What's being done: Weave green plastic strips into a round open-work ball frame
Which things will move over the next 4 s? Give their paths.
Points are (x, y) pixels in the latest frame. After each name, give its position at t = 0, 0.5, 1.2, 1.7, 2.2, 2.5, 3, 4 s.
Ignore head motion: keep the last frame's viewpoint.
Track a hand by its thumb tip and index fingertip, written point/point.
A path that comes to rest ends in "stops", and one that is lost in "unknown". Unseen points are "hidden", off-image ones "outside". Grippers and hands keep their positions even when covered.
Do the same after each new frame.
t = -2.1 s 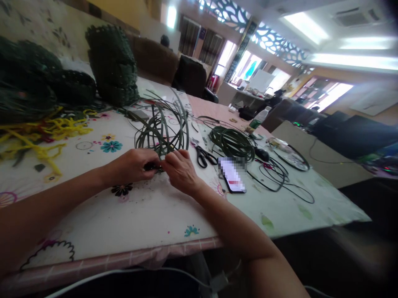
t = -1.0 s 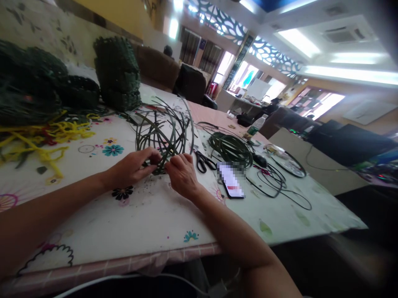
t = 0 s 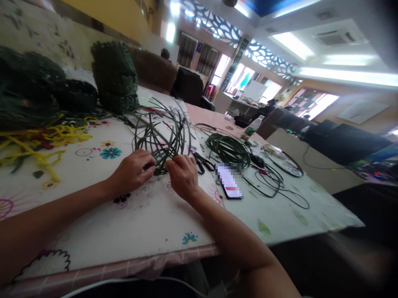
green open-work woven ball frame: (162, 141) (161, 143) (166, 142) (170, 138) (171, 139) (169, 140) (166, 138) (149, 129)
left hand: (155, 166)/(153, 169) (157, 168)/(157, 169) (148, 155)/(150, 154) (157, 165)/(157, 158) (160, 167)/(163, 157) (162, 167)/(165, 158) (161, 164)/(166, 158) (144, 148)/(143, 145)
right hand: (168, 164)/(167, 166) (165, 167)/(163, 167) (169, 167)/(170, 164) (173, 163)/(174, 162) (171, 163)/(173, 163) (170, 163)/(171, 161) (167, 165)/(170, 166) (162, 168)/(160, 161)

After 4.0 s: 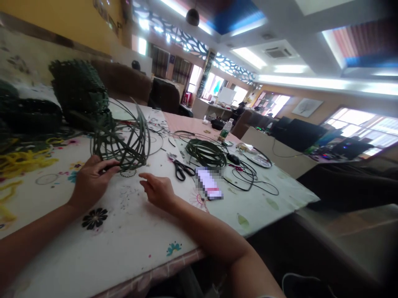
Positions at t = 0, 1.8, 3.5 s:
green open-work woven ball frame: (121, 146) (117, 145) (113, 150)
left hand: (118, 166)/(117, 163) (114, 169)/(117, 168) (93, 176)/(105, 175)
right hand: (140, 183)/(138, 176) (214, 108)/(214, 71) (168, 170)/(163, 170)

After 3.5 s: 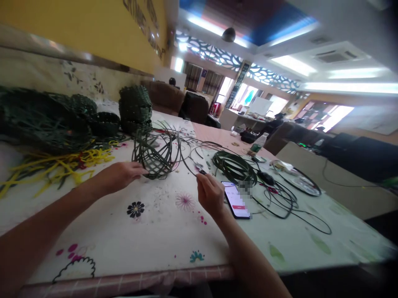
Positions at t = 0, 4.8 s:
left hand: (140, 173)/(147, 174) (66, 145)/(71, 153)
right hand: (199, 178)/(194, 178) (278, 155)/(262, 160)

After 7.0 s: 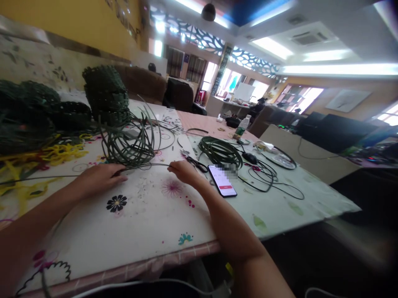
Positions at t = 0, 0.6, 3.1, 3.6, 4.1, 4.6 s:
long green plastic strip: (149, 165) (150, 166) hidden hidden (184, 213) (197, 202)

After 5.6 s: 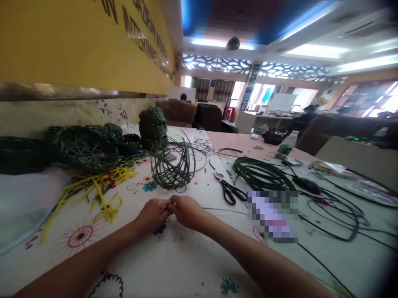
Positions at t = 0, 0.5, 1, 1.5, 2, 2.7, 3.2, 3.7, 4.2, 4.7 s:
long green plastic strip: (224, 210) (237, 227) (235, 224) (229, 216) (228, 209) (230, 209) (231, 209) (237, 230) (236, 228) (240, 221)
left hand: (173, 208)/(172, 214) (173, 205)/(172, 209) (172, 203)/(167, 211) (170, 200)/(166, 208) (158, 185)/(156, 182) (167, 188)/(169, 188) (169, 192)/(171, 191) (174, 190)/(171, 189) (171, 190)/(166, 195) (172, 191)/(166, 197)
right hand: (170, 205)/(173, 207) (170, 200)/(176, 209) (171, 205)/(174, 209) (174, 206)/(171, 209) (182, 194)/(180, 200) (183, 188)/(181, 191) (181, 189)/(178, 191) (180, 190)/(177, 193) (178, 192)/(174, 194) (183, 185)/(179, 184)

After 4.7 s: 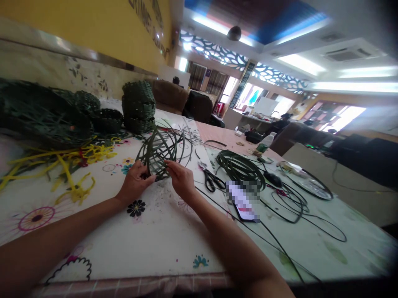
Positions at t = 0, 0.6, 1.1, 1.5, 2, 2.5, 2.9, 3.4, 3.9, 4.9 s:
green open-work woven ball frame: (160, 154) (164, 153) (165, 153) (164, 153) (162, 153) (146, 151) (152, 151) (156, 154) (152, 153) (150, 150)
long green plastic strip: (218, 205) (220, 195) (219, 196) (212, 207) (210, 203) (213, 201) (226, 200) (228, 204) (229, 202) (210, 181)
left hand: (154, 174)/(148, 180) (157, 177)/(151, 182) (158, 179)/(158, 180) (149, 175)/(151, 177) (153, 176)/(152, 177) (148, 170)/(143, 173) (150, 174)/(145, 177) (153, 178)/(150, 180) (152, 176)/(147, 178) (154, 172)/(148, 171)
right hand: (167, 169)/(162, 168) (166, 171)/(163, 175) (166, 172)/(166, 175) (153, 176)/(151, 183) (155, 174)/(152, 181) (167, 164)/(163, 169) (175, 158)/(171, 164) (177, 155)/(172, 157) (172, 161)/(166, 163) (168, 175)/(157, 169)

